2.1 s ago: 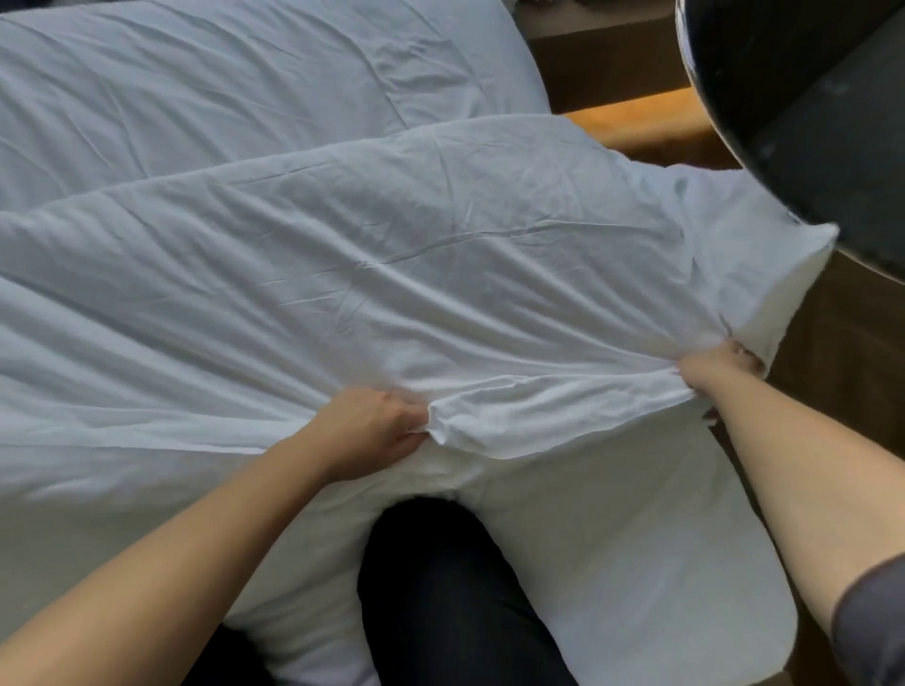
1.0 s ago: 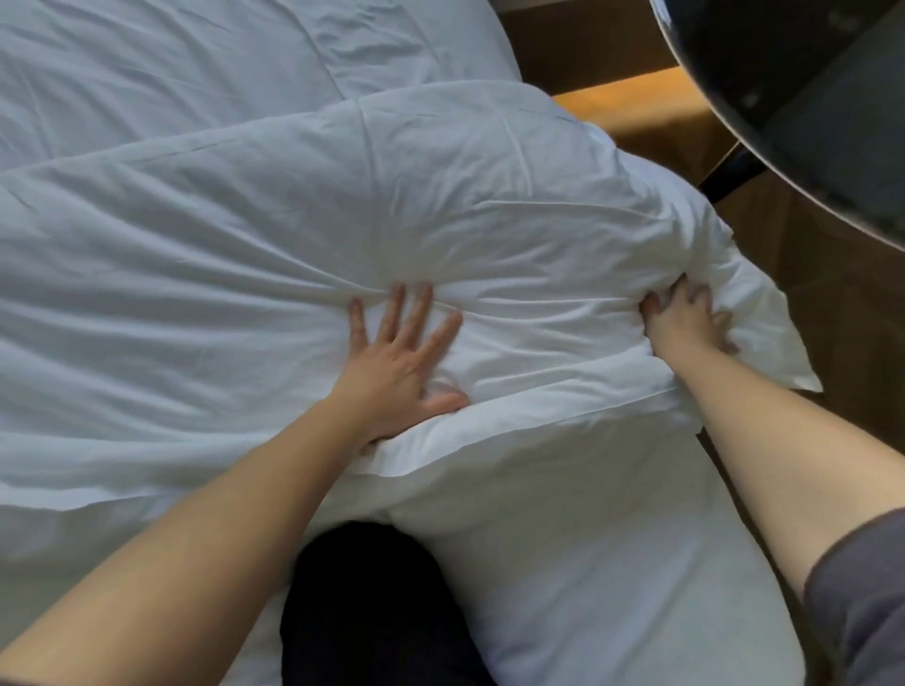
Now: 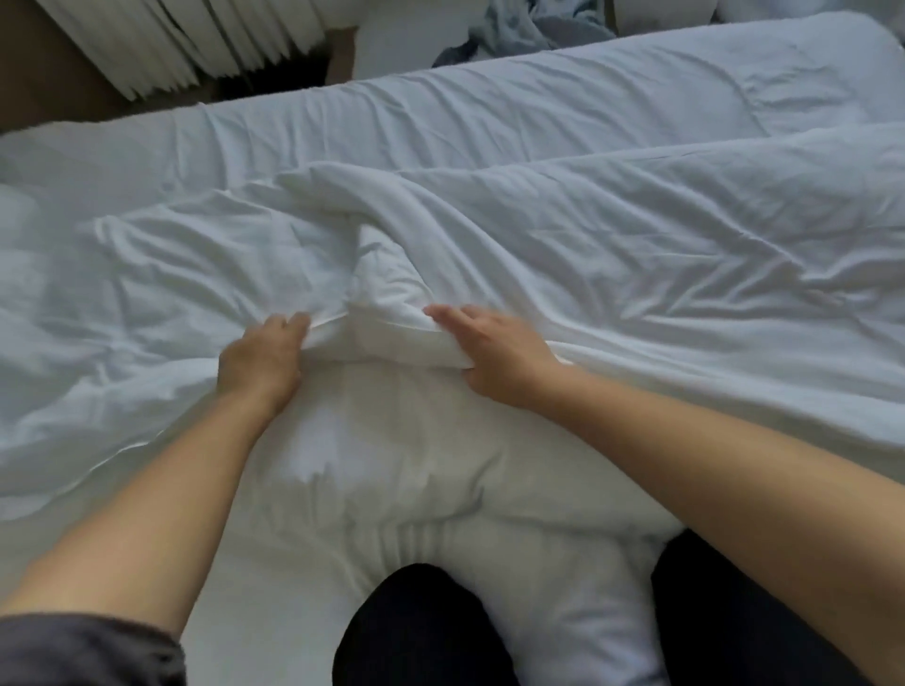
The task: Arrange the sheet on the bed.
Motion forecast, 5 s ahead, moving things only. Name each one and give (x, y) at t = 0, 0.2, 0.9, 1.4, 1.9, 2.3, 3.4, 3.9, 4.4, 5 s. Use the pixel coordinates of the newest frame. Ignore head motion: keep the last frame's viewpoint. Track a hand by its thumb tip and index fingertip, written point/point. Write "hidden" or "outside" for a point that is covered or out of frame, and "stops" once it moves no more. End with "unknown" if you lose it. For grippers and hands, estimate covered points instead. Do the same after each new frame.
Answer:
white duvet: (495, 269) (468, 266) (297, 329) (148, 341) (103, 346) (63, 359) (24, 370) (54, 365) (57, 389) outside
left hand: (277, 349)/(293, 323) (73, 424)/(133, 406) outside outside outside outside outside unknown
right hand: (468, 361)/(428, 304) (496, 348)/(462, 340) (165, 448)/(152, 377) (53, 429)/(64, 383) (33, 453)/(31, 385) (64, 458)/(62, 409) outside outside/(13, 369) outside/(15, 368) outside

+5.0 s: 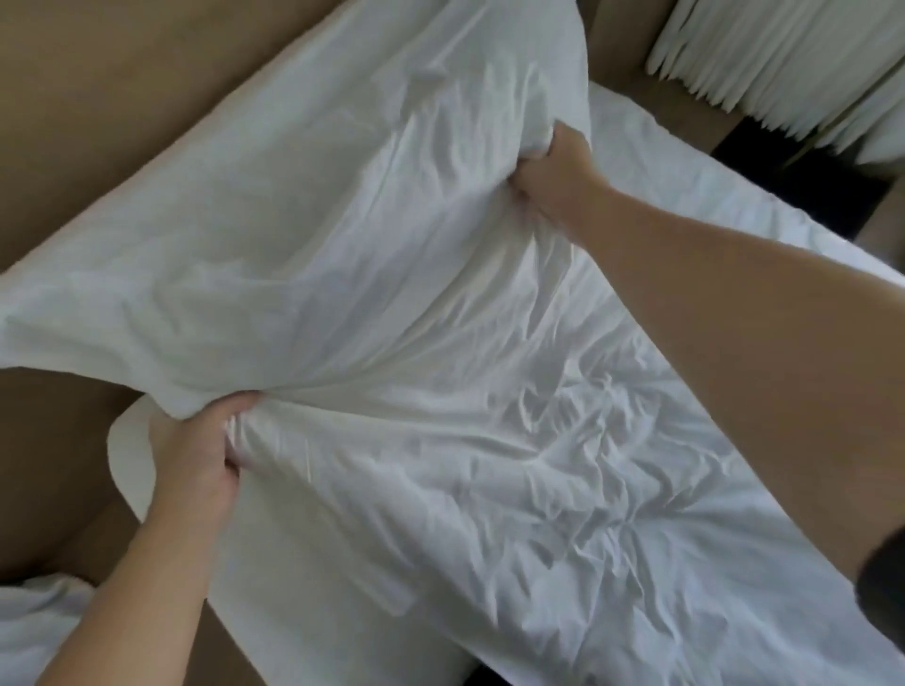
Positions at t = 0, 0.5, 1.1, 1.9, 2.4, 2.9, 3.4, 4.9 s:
white duvet: (566, 438) (684, 522) outside outside outside outside outside outside
left hand: (258, 396)/(220, 363) (414, 420)/(362, 405) outside outside/(805, 611) (742, 610)/(649, 533) outside outside outside
right hand: (515, 171)/(507, 148) (689, 252)/(677, 236) outside outside outside outside outside outside

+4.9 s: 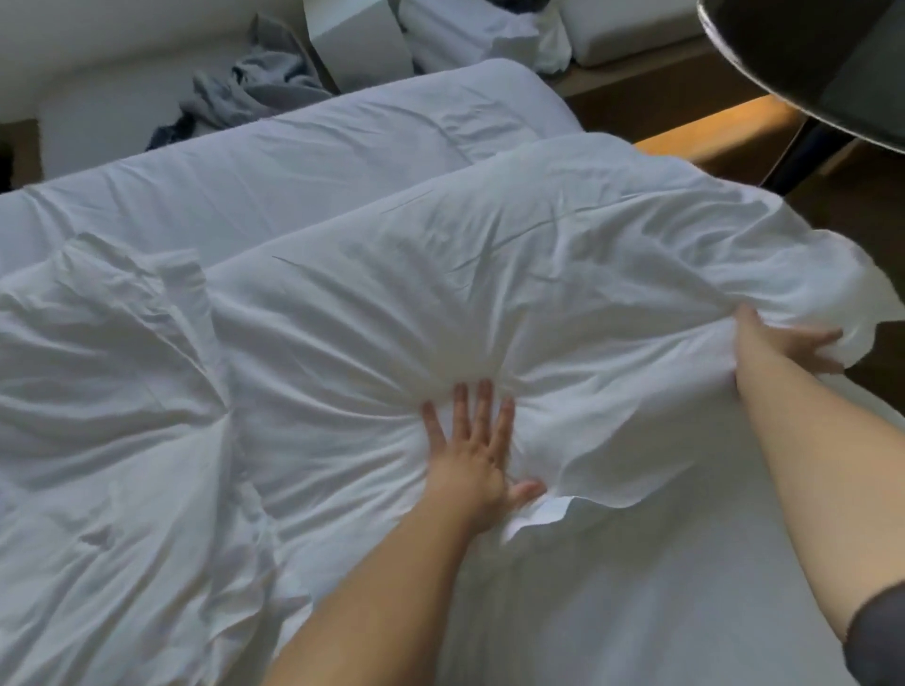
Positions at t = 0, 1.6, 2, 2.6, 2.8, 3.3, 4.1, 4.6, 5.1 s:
white duvet: (382, 368) hidden outside outside outside outside outside outside (52, 604)

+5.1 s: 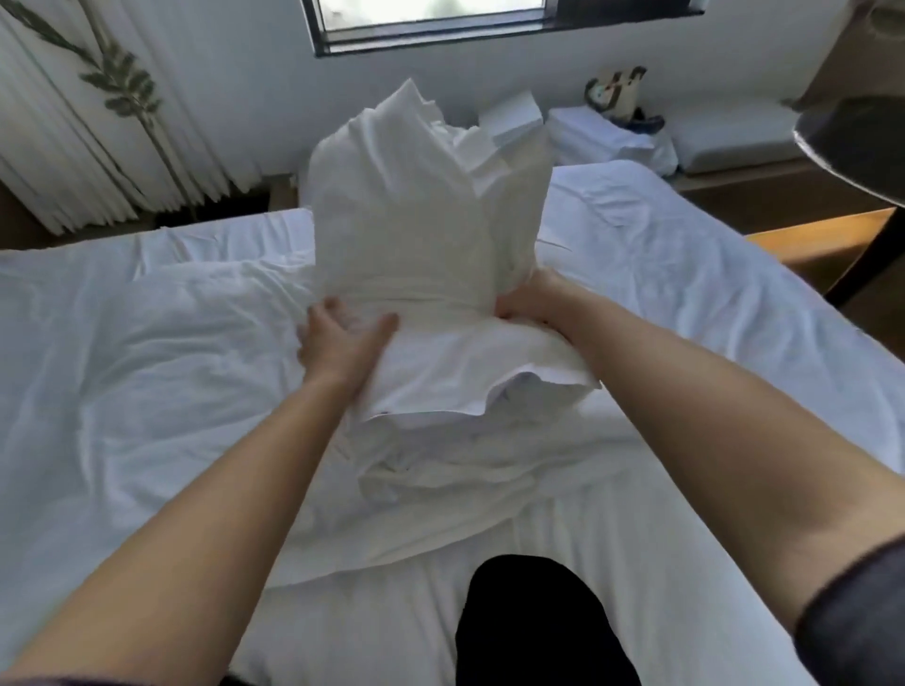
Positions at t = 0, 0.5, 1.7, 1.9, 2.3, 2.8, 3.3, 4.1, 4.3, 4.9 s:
white duvet: (410, 368) (520, 328) (425, 351) (481, 333) (508, 340) (535, 317) (550, 326) (489, 331) (481, 335) (453, 348)
left hand: (396, 321)/(345, 310) (679, 258)/(660, 257) (241, 390)/(205, 364) (324, 365)/(292, 338) (393, 369)/(364, 326) (583, 335)/(561, 291) (654, 372)/(630, 336) (323, 239)/(355, 268) unknown
right hand: (505, 309)/(512, 293) (639, 180)/(668, 180) (415, 262)/(430, 253) (558, 272)/(561, 276) (487, 318)/(494, 277) (702, 288)/(723, 262) (807, 286)/(893, 267) (491, 390)/(478, 372) unknown

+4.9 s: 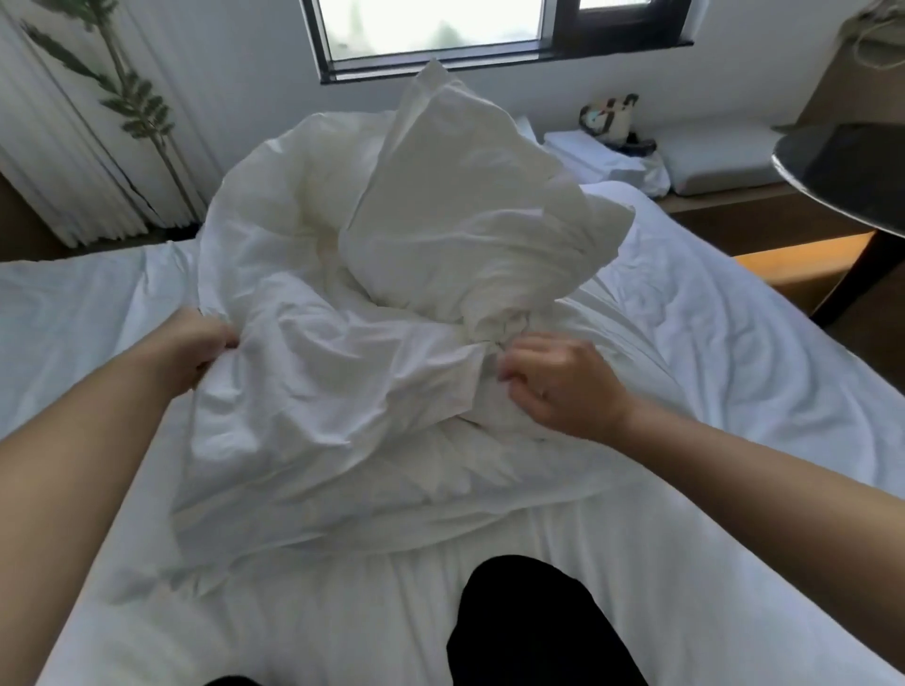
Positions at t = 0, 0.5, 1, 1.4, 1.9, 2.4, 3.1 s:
white duvet: (417, 354) (375, 357) (378, 381) (355, 378) (349, 382) (330, 395) (359, 376)
left hand: (243, 347)/(244, 331) (168, 364)/(150, 362) (160, 353)/(152, 361) (121, 410)/(56, 433) outside (26, 458)/(46, 478) (122, 447)/(107, 457)
right hand: (509, 371)/(501, 374) (388, 284)/(393, 202) (230, 397)/(228, 383) (208, 422)/(210, 355) (196, 413)/(205, 350) (193, 392)/(203, 342) (263, 393)/(263, 346)

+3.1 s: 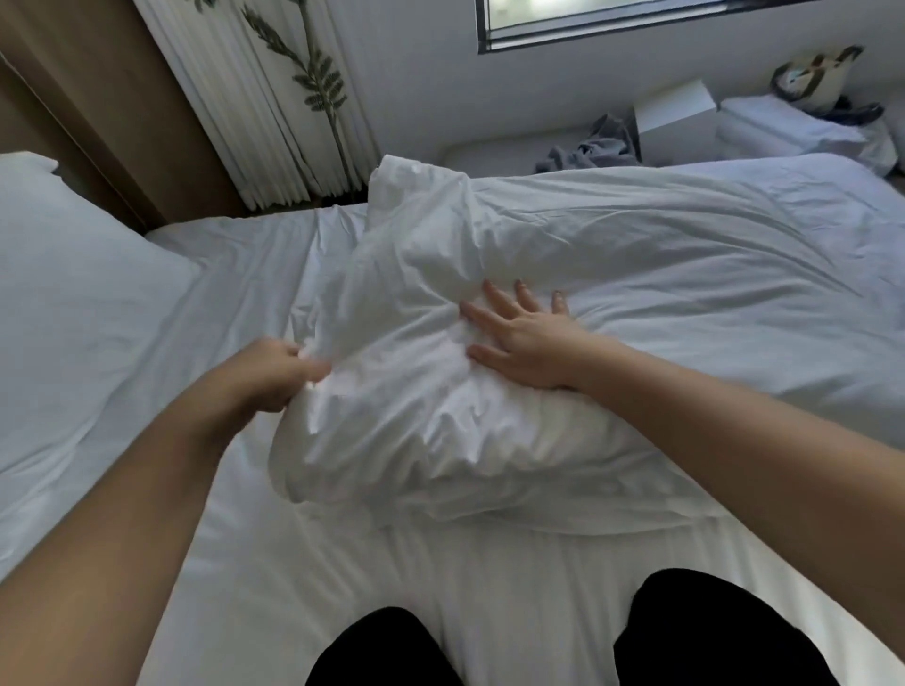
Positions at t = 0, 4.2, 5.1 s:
white duvet: (566, 339) (570, 336) (471, 357)
left hand: (354, 375)/(331, 383) (423, 430)/(428, 434) (399, 438)/(425, 442)
right hand: (465, 345)/(461, 299) (796, 412)/(856, 443) (603, 463)/(622, 484)

